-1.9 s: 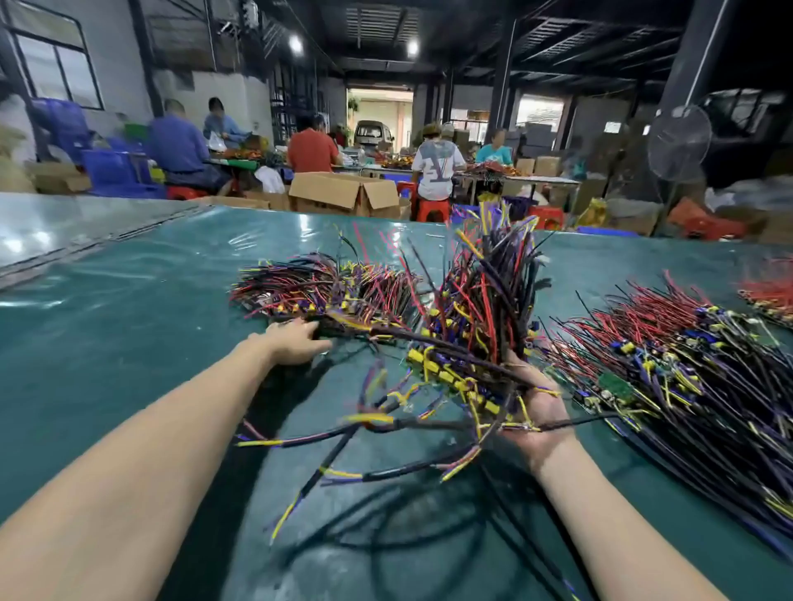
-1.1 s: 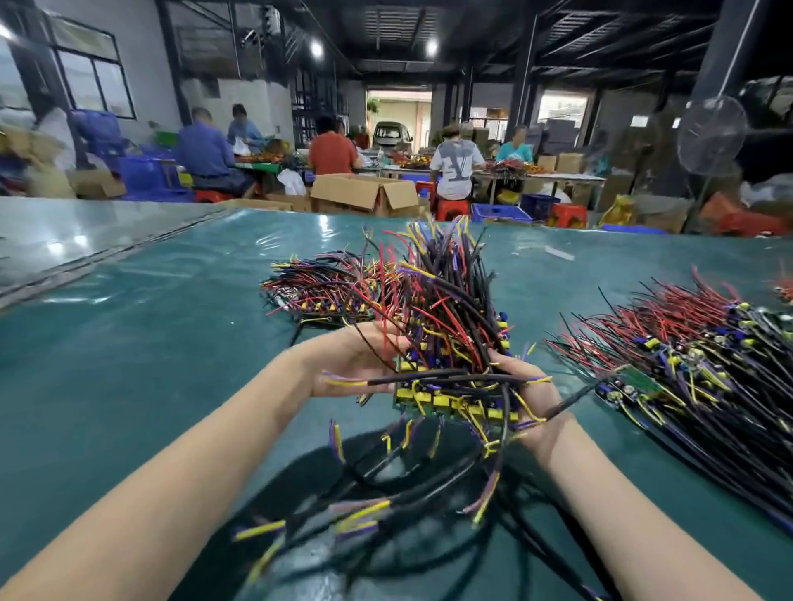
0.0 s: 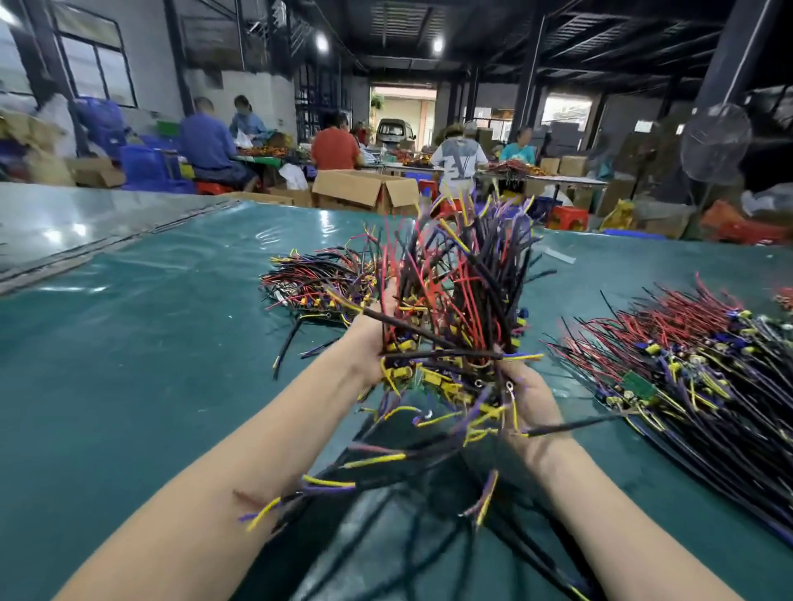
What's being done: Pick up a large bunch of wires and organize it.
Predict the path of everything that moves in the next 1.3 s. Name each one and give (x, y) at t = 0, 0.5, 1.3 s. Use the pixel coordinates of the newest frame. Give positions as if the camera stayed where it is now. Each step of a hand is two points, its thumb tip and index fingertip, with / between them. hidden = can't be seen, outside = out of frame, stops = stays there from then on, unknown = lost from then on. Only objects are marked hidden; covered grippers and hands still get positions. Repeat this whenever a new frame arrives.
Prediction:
large bunch of wired circuit boards: (456, 328) (484, 337) (437, 296)
small bunch of wired circuit boards: hidden (243, 332) (399, 354)
left hand: (392, 292)/(414, 316) (222, 323)/(245, 325) (404, 325)/(436, 347)
right hand: (480, 350)/(463, 355) (482, 341)/(468, 329) (422, 340)/(415, 344)

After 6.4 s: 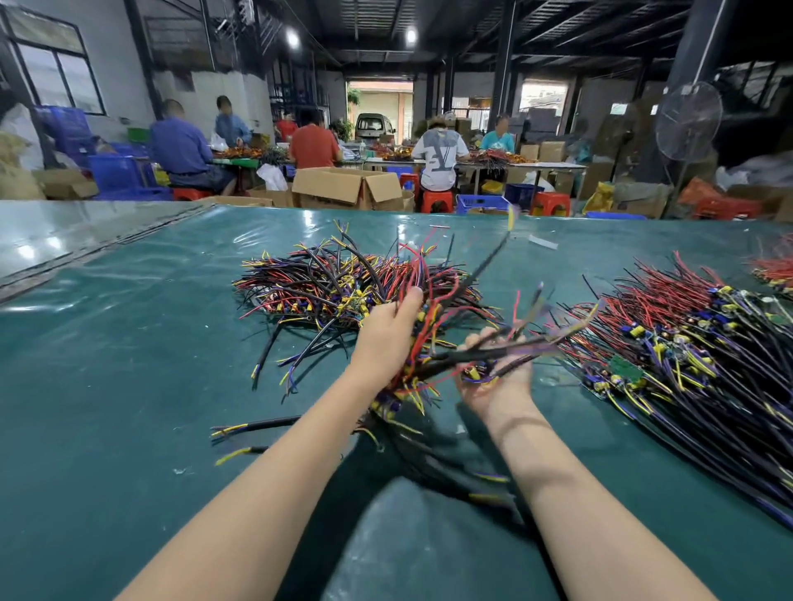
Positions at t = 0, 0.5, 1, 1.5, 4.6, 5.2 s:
small bunch of wired circuit boards: (403, 353) (368, 352) (369, 333) (350, 277) (395, 352) (242, 360)
left hand: (417, 283)/(411, 332) (361, 291)/(378, 319) (335, 259)/(350, 289) (323, 198)/(338, 246) (373, 256)/(397, 297) (235, 312)/(217, 334)
right hand: (501, 332)/(488, 342) (459, 330)/(474, 342) (389, 337)/(394, 370) (392, 315)/(384, 316) (415, 319)/(405, 337) (500, 308)/(499, 304)

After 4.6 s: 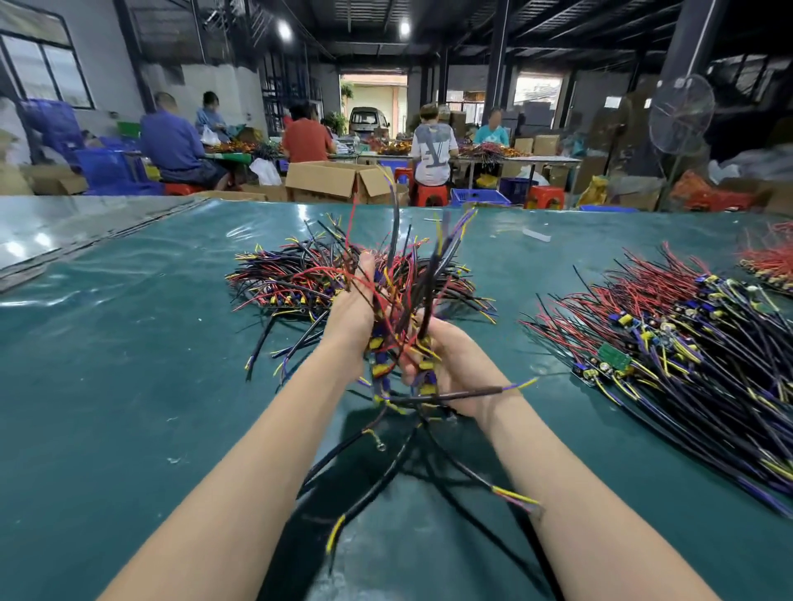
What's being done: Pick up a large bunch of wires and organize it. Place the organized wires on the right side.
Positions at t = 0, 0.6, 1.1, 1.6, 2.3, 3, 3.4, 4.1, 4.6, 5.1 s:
small bunch of wired circuit boards: (387, 341) (235, 352) (235, 359) stops
short strip of wired circuit boards: hidden (471, 329) (379, 346) (334, 363) (314, 352) stops
single circuit board with wires: hidden hidden hidden (485, 345) (506, 281) (390, 337) (394, 343) (403, 353) (351, 357) (394, 359)
left hand: (365, 246)/(389, 287) (228, 305)/(210, 326) (420, 364)/(399, 300) (341, 369)/(328, 321) (305, 349)/(319, 347) (389, 339)/(389, 340) (385, 340)/(380, 344) (393, 358)/(395, 358) (354, 362)/(351, 347) (402, 342)/(408, 363)
right hand: (407, 309)/(397, 326) (491, 298)/(490, 294) (404, 344)/(399, 337) (478, 325)/(481, 337) (521, 293)/(514, 287) (407, 347)/(396, 337) (407, 348)/(408, 346) (414, 360)/(406, 355) (500, 322)/(507, 318) (398, 351)/(391, 349)

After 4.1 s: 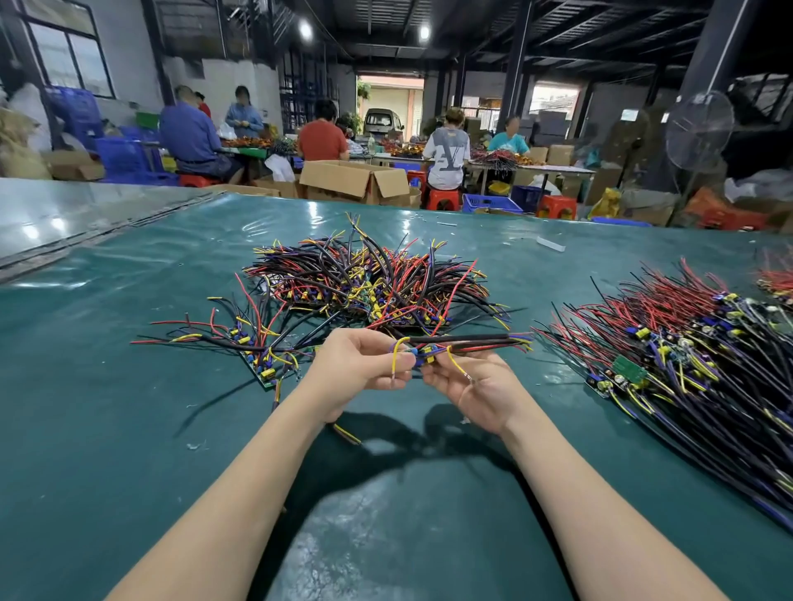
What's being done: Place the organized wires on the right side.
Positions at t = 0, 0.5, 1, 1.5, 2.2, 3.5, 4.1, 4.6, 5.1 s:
single circuit board with wires: (421, 353) (366, 355) (410, 359) (413, 362) (414, 361) (423, 380) (409, 393) (401, 401) (408, 395)
left hand: (410, 358)/(413, 358) (369, 360)/(367, 345) (420, 343)/(425, 364) (407, 334)/(427, 367) (406, 400)/(439, 372) (430, 377)/(441, 388) (420, 377)/(436, 378) (412, 385)/(433, 383) (434, 385)/(442, 388)
right hand: (432, 361)/(424, 356) (516, 329)/(524, 325) (414, 352)/(407, 349) (417, 344)/(413, 350) (423, 339)/(420, 344) (432, 345)/(438, 342) (427, 345)/(431, 334) (443, 339)/(451, 332) (469, 337)/(481, 331)

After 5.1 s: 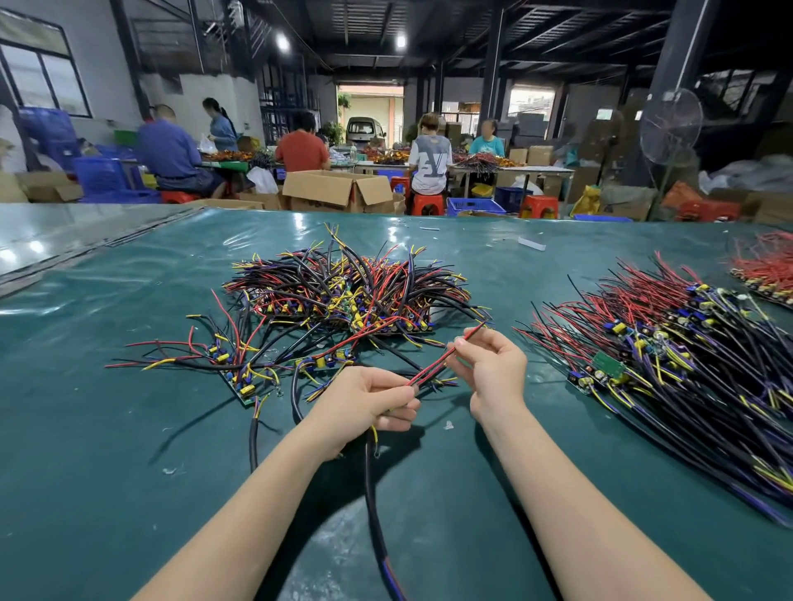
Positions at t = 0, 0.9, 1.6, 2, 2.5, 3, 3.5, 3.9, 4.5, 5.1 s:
single circuit board with wires: (390, 403) (396, 407) (399, 367) (399, 368) (410, 369) (429, 406) (399, 386) (370, 336) (366, 334) (361, 338)
left hand: (415, 392)/(423, 395) (415, 402)/(426, 404) (395, 371)/(395, 348) (394, 372)/(390, 351) (404, 379)/(412, 365) (425, 412)/(438, 398) (398, 388)/(411, 372) (370, 340)/(362, 329) (372, 335)/(368, 323) (358, 330)/(351, 322)
right hand: (449, 341)/(461, 334) (494, 324)/(491, 329) (402, 343)/(406, 337) (392, 357)/(396, 362) (409, 347)/(414, 343) (489, 320)/(493, 322) (504, 310)/(491, 324) (383, 364)/(396, 376) (386, 368)/(382, 366) (392, 356)/(390, 350)

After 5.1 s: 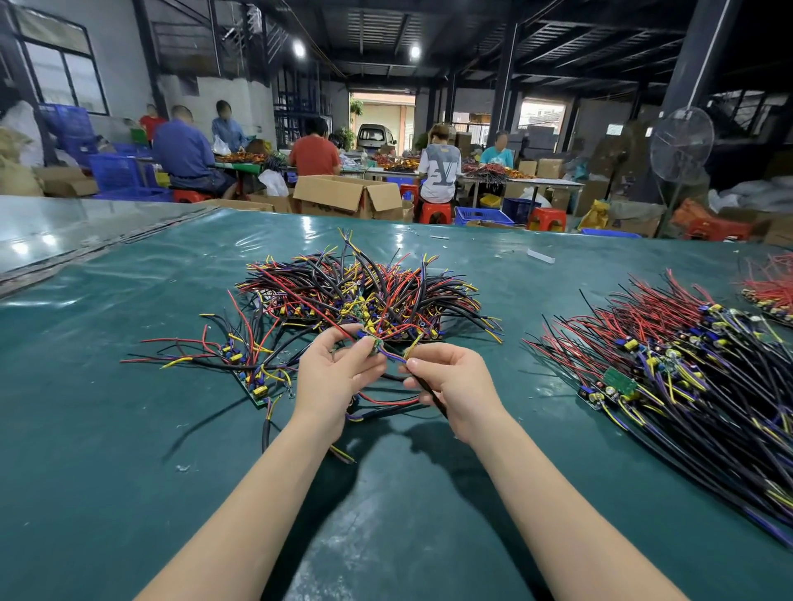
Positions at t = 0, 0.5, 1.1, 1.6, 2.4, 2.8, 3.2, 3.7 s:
single circuit board with wires: (374, 344) (378, 343) (392, 336) (392, 336) (375, 364) (382, 385) (377, 391) (363, 370)
left hand: (372, 336)/(365, 329) (373, 331)/(370, 329) (398, 356)/(398, 351) (392, 344)/(397, 333) (395, 369)/(392, 362) (410, 396)/(392, 381) (402, 409)/(395, 389) (398, 383)/(397, 368)
right hand: (403, 364)/(403, 358) (388, 374)/(387, 376) (397, 381)/(400, 379) (397, 383)/(408, 380) (393, 377)/(407, 385) (414, 396)/(419, 398) (409, 411)/(442, 412) (423, 386)/(428, 399)

